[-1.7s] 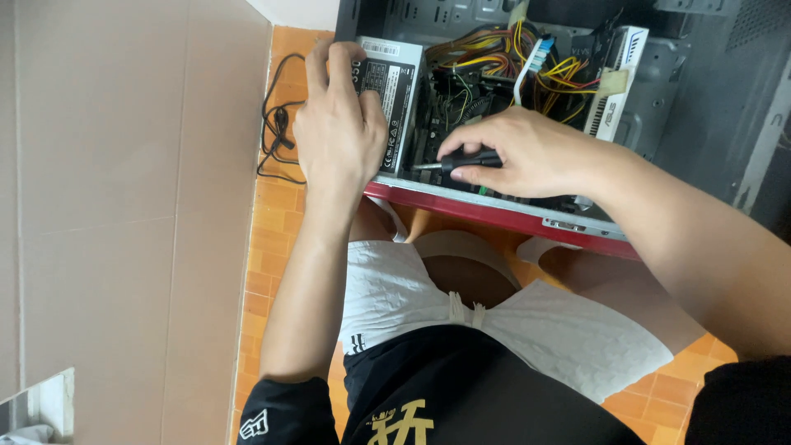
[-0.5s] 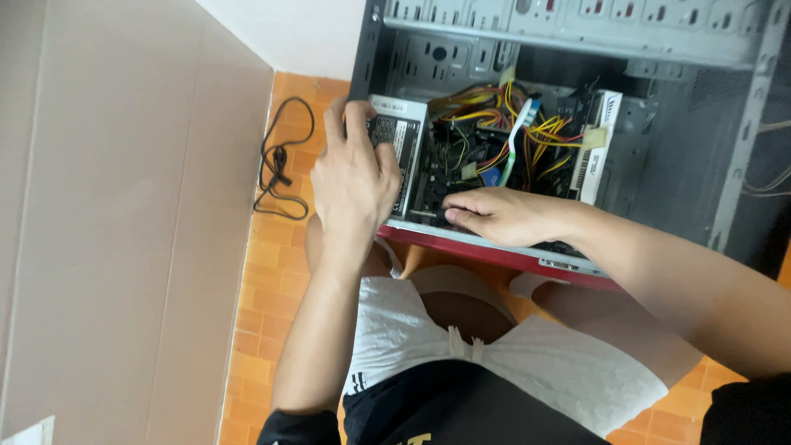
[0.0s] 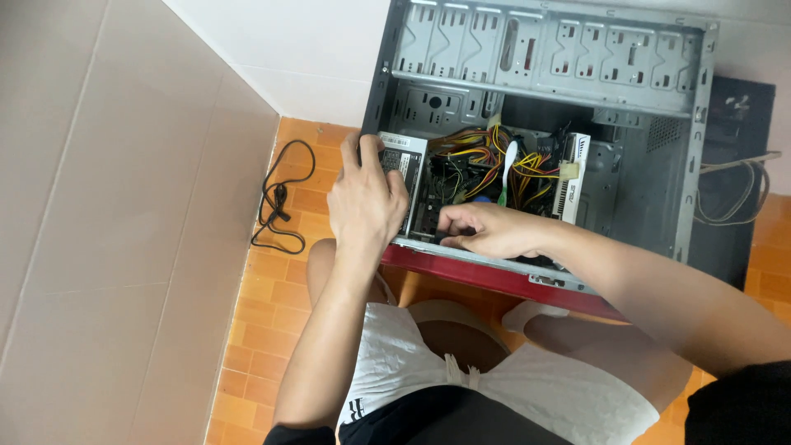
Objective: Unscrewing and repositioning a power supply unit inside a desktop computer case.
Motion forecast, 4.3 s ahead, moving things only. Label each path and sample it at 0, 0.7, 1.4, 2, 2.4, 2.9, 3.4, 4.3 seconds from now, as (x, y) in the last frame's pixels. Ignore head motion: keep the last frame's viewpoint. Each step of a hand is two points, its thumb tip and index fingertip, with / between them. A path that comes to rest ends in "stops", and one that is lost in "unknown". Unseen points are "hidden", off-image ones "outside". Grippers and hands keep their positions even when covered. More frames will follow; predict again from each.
left hand: (387, 178)/(382, 151) (339, 182)/(346, 156) (314, 244)/(322, 221) (372, 287)/(374, 281) (316, 275)/(317, 268) (325, 277)/(326, 269) stops
right hand: (442, 243)/(441, 247) (445, 241)/(439, 236) (441, 239)/(434, 230) (440, 238)/(432, 238) (447, 237)/(436, 238) (453, 231)/(440, 235) (443, 236)/(434, 227) (458, 210)/(447, 223)

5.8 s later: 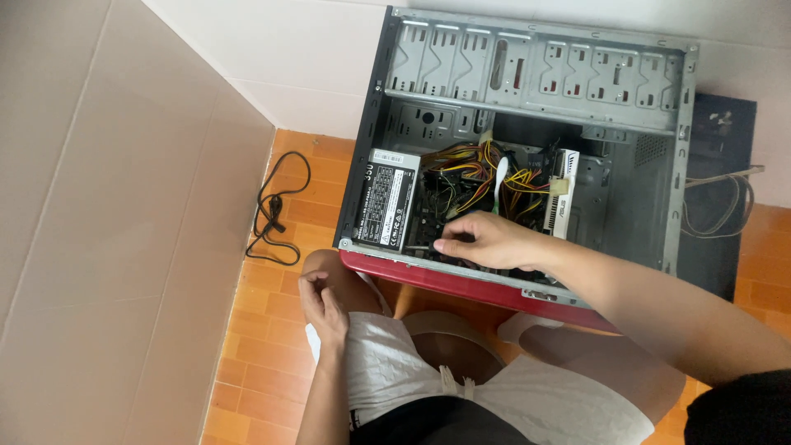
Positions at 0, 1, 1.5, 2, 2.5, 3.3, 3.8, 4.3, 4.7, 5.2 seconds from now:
left hand: (325, 290)/(326, 277) (375, 193)/(385, 176) (381, 201)/(392, 162) stops
right hand: (439, 244)/(444, 259) (438, 251)/(440, 243) (435, 260)/(444, 251) (434, 244)/(432, 262) (430, 258)/(435, 256) (433, 247)/(436, 256) (423, 241)/(458, 260) (425, 245)/(424, 261) (422, 258)/(418, 258) (423, 246)/(418, 258)

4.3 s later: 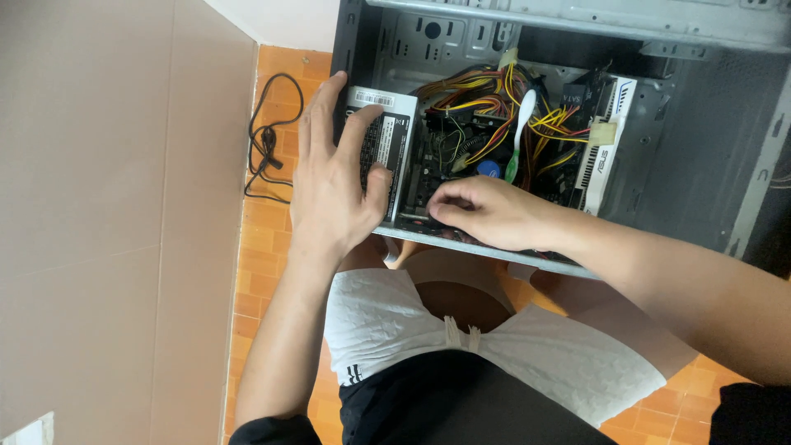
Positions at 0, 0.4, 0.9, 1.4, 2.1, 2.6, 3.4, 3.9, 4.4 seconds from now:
right hand: (429, 211)/(428, 229) (424, 228)/(421, 224) (425, 212)/(421, 224) (424, 223)/(410, 227) (427, 220)/(419, 227) (434, 217)/(419, 234) (426, 223)/(425, 230) (424, 216)/(425, 220) (433, 228)/(427, 217)

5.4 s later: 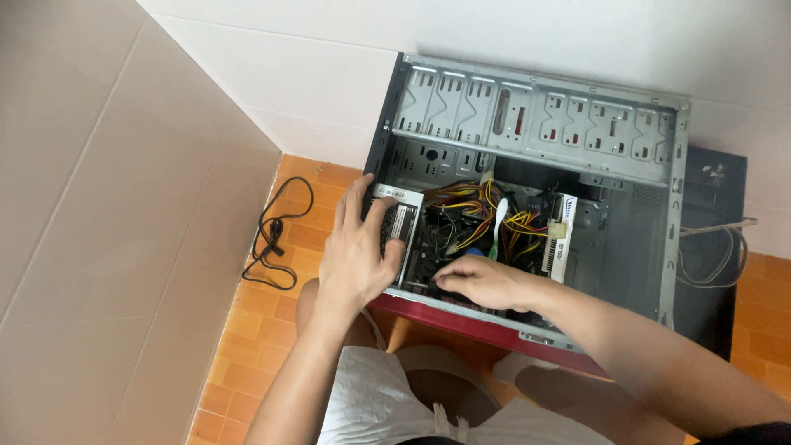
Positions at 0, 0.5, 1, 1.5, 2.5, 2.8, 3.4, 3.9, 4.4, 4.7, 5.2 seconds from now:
left hand: (392, 245)/(395, 204) (391, 245)/(394, 203) (391, 245)/(395, 203) (391, 245)/(394, 204) (391, 245)/(394, 203) (391, 245)/(394, 204) (391, 246)/(394, 205) (391, 246)/(392, 199) (392, 241)/(382, 189) (391, 245)/(387, 188) (407, 244)/(391, 187)
right hand: (439, 277)/(435, 293) (435, 267)/(428, 279) (430, 274)/(427, 286) (426, 290)/(427, 290) (431, 278)/(421, 284) (426, 292)/(419, 280) (425, 285)/(425, 298) (428, 295)/(422, 289) (432, 287)/(415, 286) (429, 294)/(417, 286) (422, 294)/(416, 290)

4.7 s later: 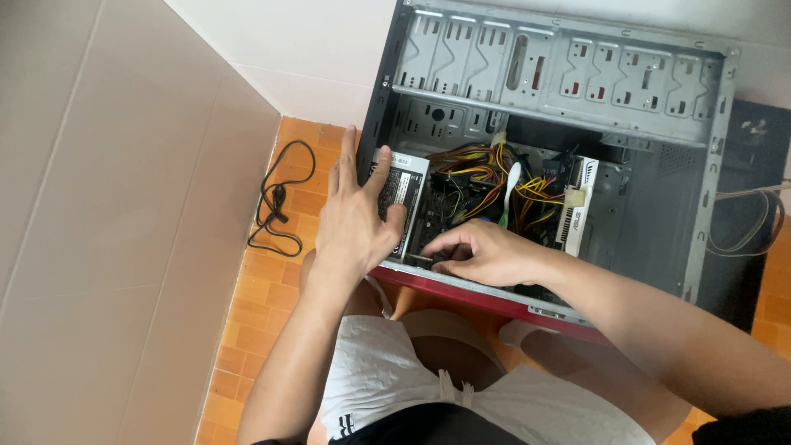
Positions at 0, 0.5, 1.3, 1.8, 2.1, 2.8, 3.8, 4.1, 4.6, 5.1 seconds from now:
left hand: (393, 218)/(388, 154) (410, 216)/(393, 153) (418, 213)/(391, 153) stops
right hand: (434, 269)/(422, 260) (428, 269)/(421, 264) (441, 271)/(425, 244) (431, 272)/(435, 274) (439, 255)/(466, 273) (433, 272)/(444, 260) (439, 274)/(425, 262) (445, 264)/(427, 263) (446, 252)/(431, 257) (441, 273)/(425, 257)

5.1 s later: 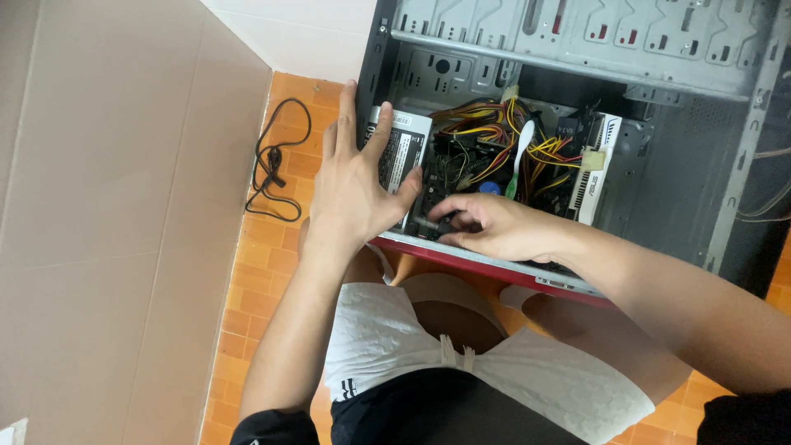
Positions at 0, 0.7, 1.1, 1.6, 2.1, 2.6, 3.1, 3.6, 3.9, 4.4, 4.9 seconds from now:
black-handled screwdriver: (450, 229) (467, 193) (462, 208) (452, 228) stops
right hand: (443, 242)/(425, 223) (461, 186)/(442, 186) (462, 202)/(476, 234) (447, 225)/(464, 246) (449, 226)/(471, 247) (463, 225)/(457, 218) (471, 217)/(452, 223) (458, 224)/(440, 224) (469, 228)/(455, 238) (478, 222)/(459, 234) (450, 233)/(462, 242)

